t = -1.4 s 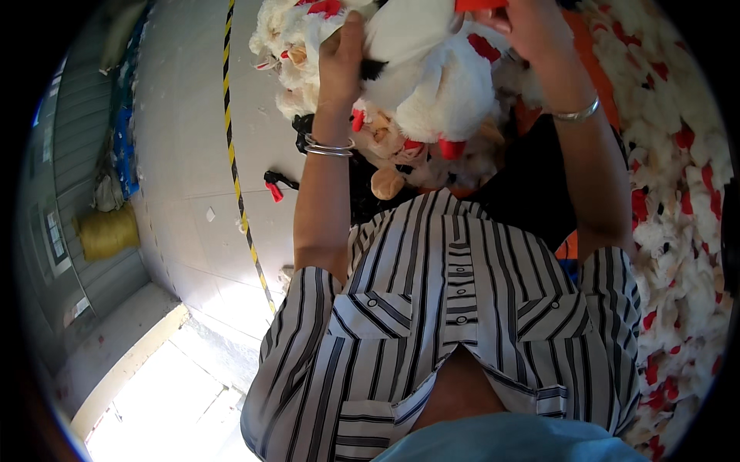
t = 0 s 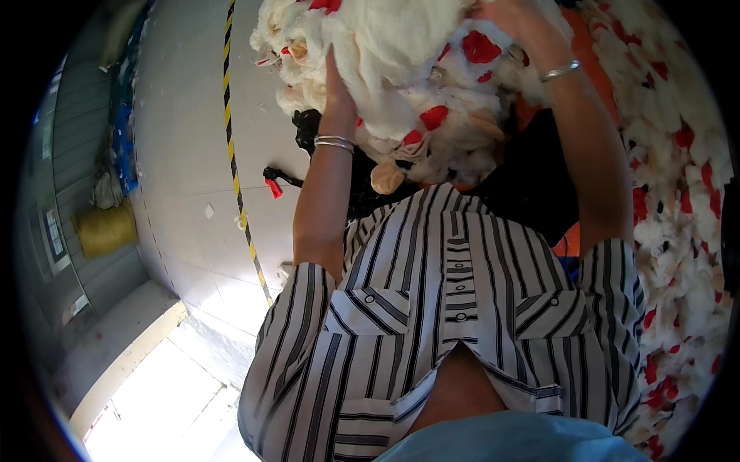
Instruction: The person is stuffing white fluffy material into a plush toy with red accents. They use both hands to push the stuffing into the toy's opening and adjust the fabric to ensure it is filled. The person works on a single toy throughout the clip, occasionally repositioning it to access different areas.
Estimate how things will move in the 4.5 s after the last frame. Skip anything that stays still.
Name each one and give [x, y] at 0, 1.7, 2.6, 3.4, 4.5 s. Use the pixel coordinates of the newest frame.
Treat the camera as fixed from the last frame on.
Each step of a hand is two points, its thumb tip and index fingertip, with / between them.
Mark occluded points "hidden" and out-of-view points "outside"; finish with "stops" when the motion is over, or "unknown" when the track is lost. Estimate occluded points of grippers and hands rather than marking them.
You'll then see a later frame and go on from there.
white plush toy skin with red accents: hidden [420, 130] [420, 86] [419, 77] [401, 85]
left hand: [338, 45]/[366, 37] [401, 153]/[388, 150] [378, 48]/[375, 35] [333, 7]/outside [274, 48]/[300, 32]

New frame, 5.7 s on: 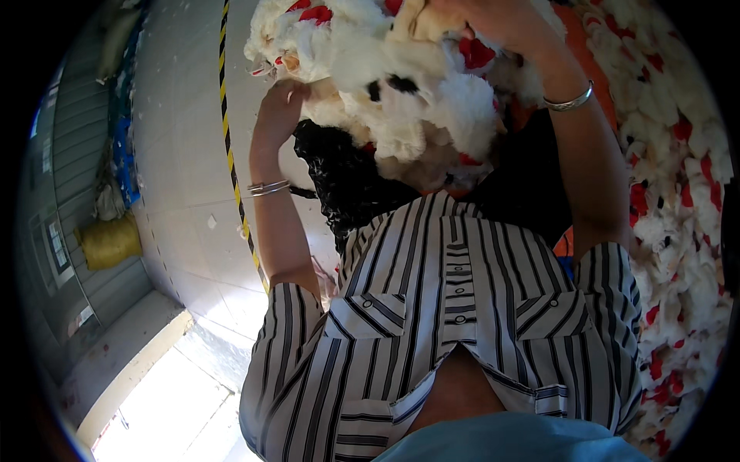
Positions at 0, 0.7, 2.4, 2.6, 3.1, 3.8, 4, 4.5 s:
white plush toy skin with red accents: [410, 87] [405, 80] [388, 74] [409, 80] [423, 83] [407, 86] [408, 89] [414, 95]
left hand: [300, 84]/[301, 77] [323, 46]/[345, 32] outside [416, 35]/[405, 12] [428, 29]/[420, 21] [367, 23]/[372, 14] [389, 35]/[387, 29] [377, 29]/[385, 26]
right hand: outside [413, 18]/[422, 25] outside outside outside [434, 19]/[423, 3] [423, 22]/[417, 14] [387, 34]/[410, 29]

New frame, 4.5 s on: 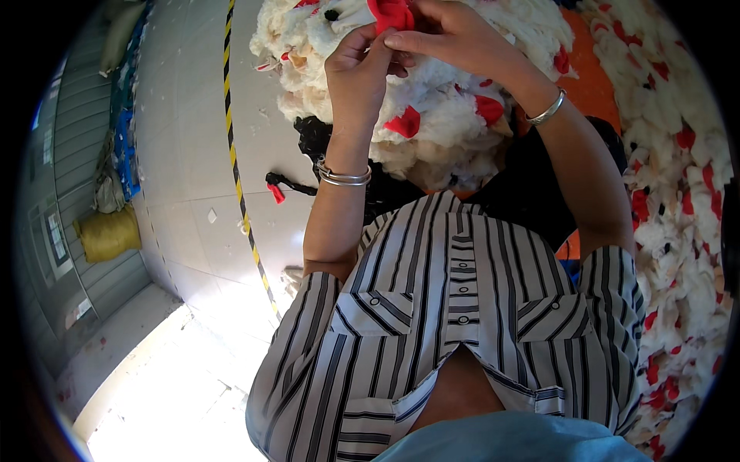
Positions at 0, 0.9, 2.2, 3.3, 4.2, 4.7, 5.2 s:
white plush toy skin with red accents: [422, 98] [421, 96] [422, 71] [445, 86] [436, 94] [434, 101] [437, 104]
left hand: [386, 32]/[393, 29] [396, 45]/[390, 33] [363, 70]/[345, 52] [413, 36]/[409, 27] [386, 43]/[395, 43] [379, 46]/[389, 47] [402, 54]/[400, 50]
right hand: [397, 37]/[418, 33] [414, 11]/[406, 4] unknown

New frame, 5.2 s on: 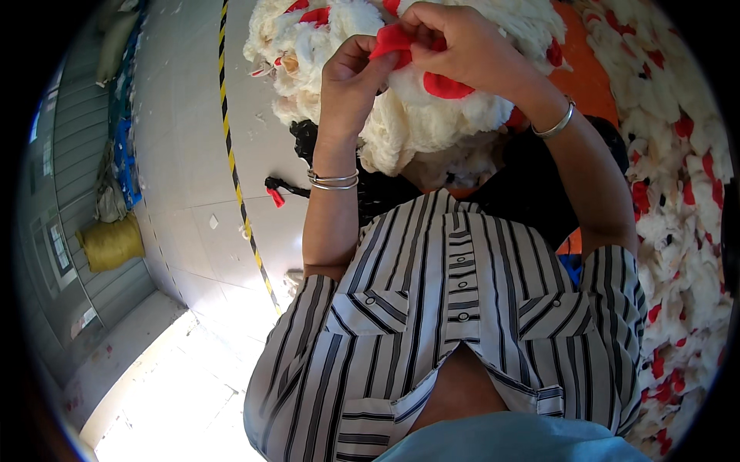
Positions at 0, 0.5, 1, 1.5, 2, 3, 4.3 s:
left hand: [391, 53]/[389, 48] [368, 45]/[365, 47] [383, 47]/[386, 43] [390, 50]/[391, 46] [392, 48]/[391, 42] [376, 40]/[367, 37] [379, 41]/[391, 42]
right hand: [413, 56]/[419, 36] [407, 54]/[405, 43] [403, 44]/[400, 39] [410, 40]/[416, 35] [408, 41]/[409, 37] [407, 49]/[408, 51] [419, 49]/[425, 50]

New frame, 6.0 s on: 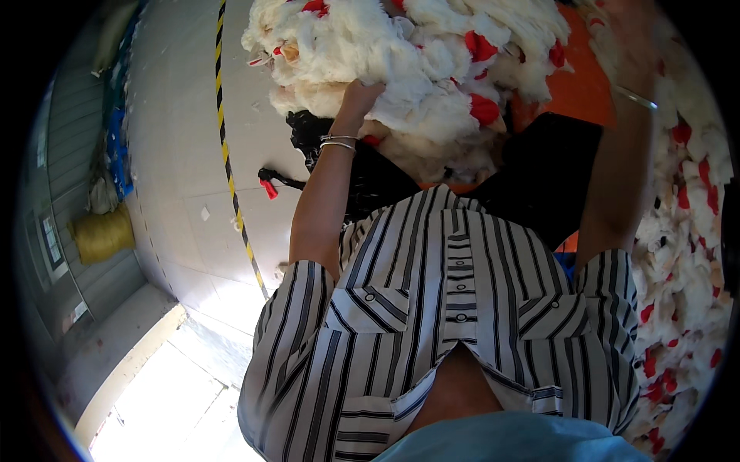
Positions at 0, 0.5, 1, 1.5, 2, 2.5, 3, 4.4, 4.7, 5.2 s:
white plush toy skin with red accents: [399, 98] [434, 94] [424, 67] [439, 83] [432, 79] [446, 57] [427, 68] [393, 111] [387, 94] [405, 62]
left hand: [387, 83]/[374, 79] [332, 57]/[344, 44] [415, 69]/[403, 52] [443, 79]/[433, 59] [386, 40]/[388, 22] [377, 65]/[372, 61] [435, 82]/[433, 72] [325, 84]/[355, 59] [294, 65]/[313, 44] [267, 69]/[272, 61]
right hand: outside [452, 5]/outside [420, 35]/[417, 21] [422, 26]/[410, 19] [428, 3]/outside outside [441, 1]/[445, 17] [414, 83]/[396, 63] [410, 71]/[380, 30] outside

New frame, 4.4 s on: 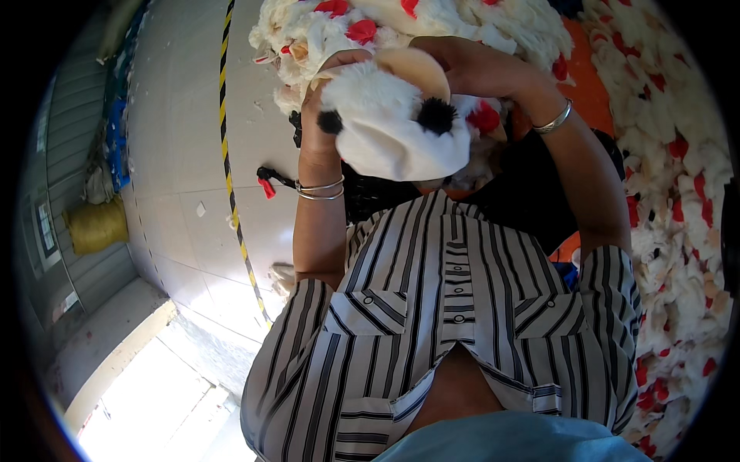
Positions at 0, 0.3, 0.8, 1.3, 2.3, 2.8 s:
white plush toy skin with red accents: [399, 115] [394, 98] [413, 69] [418, 95] [408, 102] [417, 93]
left hand: [335, 85]/[364, 63] [304, 65]/[324, 45] [275, 68]/[280, 60] [304, 87]/[305, 80] [322, 52]/[348, 41] [345, 54]/[353, 52]
right hand: [420, 89]/[403, 69] [419, 77]/[390, 36] outside [470, 5]/[465, 11] [405, 80]/[400, 74] [415, 62]/[403, 48]

